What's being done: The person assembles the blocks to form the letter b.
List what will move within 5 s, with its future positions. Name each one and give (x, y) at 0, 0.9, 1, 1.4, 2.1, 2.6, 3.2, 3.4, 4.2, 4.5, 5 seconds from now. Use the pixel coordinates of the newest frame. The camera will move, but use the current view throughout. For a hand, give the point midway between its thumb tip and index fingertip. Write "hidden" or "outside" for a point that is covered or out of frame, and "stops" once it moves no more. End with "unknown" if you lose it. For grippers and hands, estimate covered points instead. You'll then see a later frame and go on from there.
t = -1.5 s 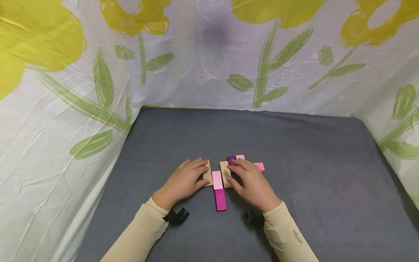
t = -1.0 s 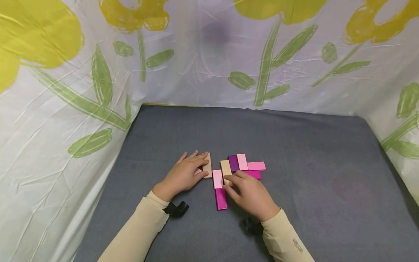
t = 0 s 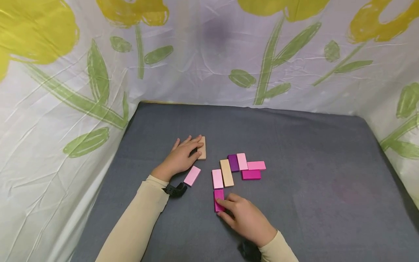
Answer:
magenta block: (219, 200) (204, 188) (203, 186) (201, 178) (200, 169) stops
light pink block: (217, 179) (214, 171) (213, 169) (213, 163) (214, 158) stops
right hand: (213, 207) (198, 194) (197, 191) (196, 182) (195, 173) (196, 172) (196, 173) (196, 173) (197, 172) (205, 171) (217, 176)

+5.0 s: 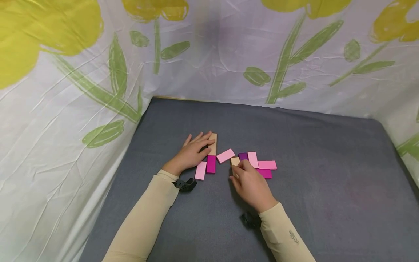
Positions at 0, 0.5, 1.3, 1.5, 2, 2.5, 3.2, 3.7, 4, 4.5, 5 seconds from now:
long natural wood block: (236, 167) (234, 175) (225, 190) (221, 194) (211, 193) (209, 189) stops
right hand: (227, 173) (226, 182) (217, 198) (213, 201) (205, 199) (203, 195) (203, 194) (203, 194) (202, 194) (216, 170) (219, 168)

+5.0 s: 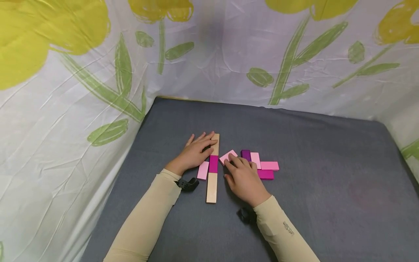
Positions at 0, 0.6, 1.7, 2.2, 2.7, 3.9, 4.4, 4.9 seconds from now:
light pink block: (228, 157) (227, 175) (227, 204) (221, 215) (212, 217) (210, 214) stops
right hand: (221, 169) (220, 183) (225, 213) (218, 224) (209, 227) (207, 223) (214, 206) (239, 170)

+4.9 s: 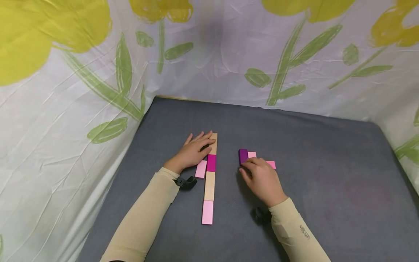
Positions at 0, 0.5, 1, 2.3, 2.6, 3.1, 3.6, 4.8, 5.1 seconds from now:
purple block: (244, 156) (243, 156) (237, 158) (223, 167) stops
right hand: (237, 168) (237, 160) (233, 162) (222, 172) (222, 173) (221, 172) (222, 172) (245, 160) (244, 162)

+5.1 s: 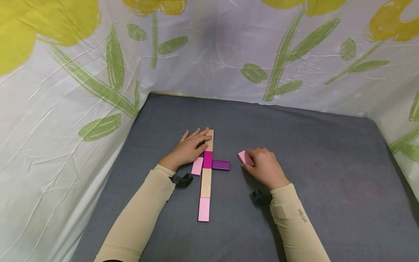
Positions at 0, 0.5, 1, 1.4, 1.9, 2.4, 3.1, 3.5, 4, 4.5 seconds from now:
light pink block: (245, 159) (244, 165) (242, 167) stops
medium pink block: (264, 160) (264, 160) (264, 160) (264, 160) (264, 160) (262, 161) (260, 163) (261, 167) (260, 172) (258, 173)
magenta block: hidden hidden hidden hidden hidden hidden (258, 175) (260, 177) (259, 184) (257, 185)
right hand: (240, 159) (239, 164) (237, 166) (234, 166) (233, 165) (241, 160) (252, 162) (253, 165) (252, 168) (250, 170)

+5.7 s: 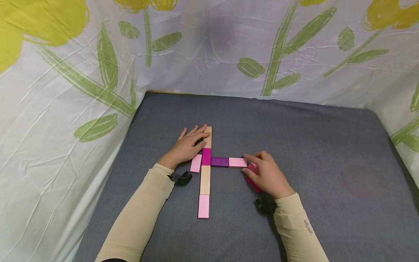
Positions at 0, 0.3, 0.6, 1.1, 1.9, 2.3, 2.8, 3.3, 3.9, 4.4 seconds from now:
medium pink block: (254, 170) (254, 170) (254, 170) (255, 172) (256, 175) (255, 179) (254, 184) stops
magenta block: (254, 183) (254, 183) (254, 183) (253, 186) (254, 187) (253, 190) (248, 193) stops
right hand: (239, 163) (239, 164) (240, 167) (240, 170) (245, 168) (250, 176) stops

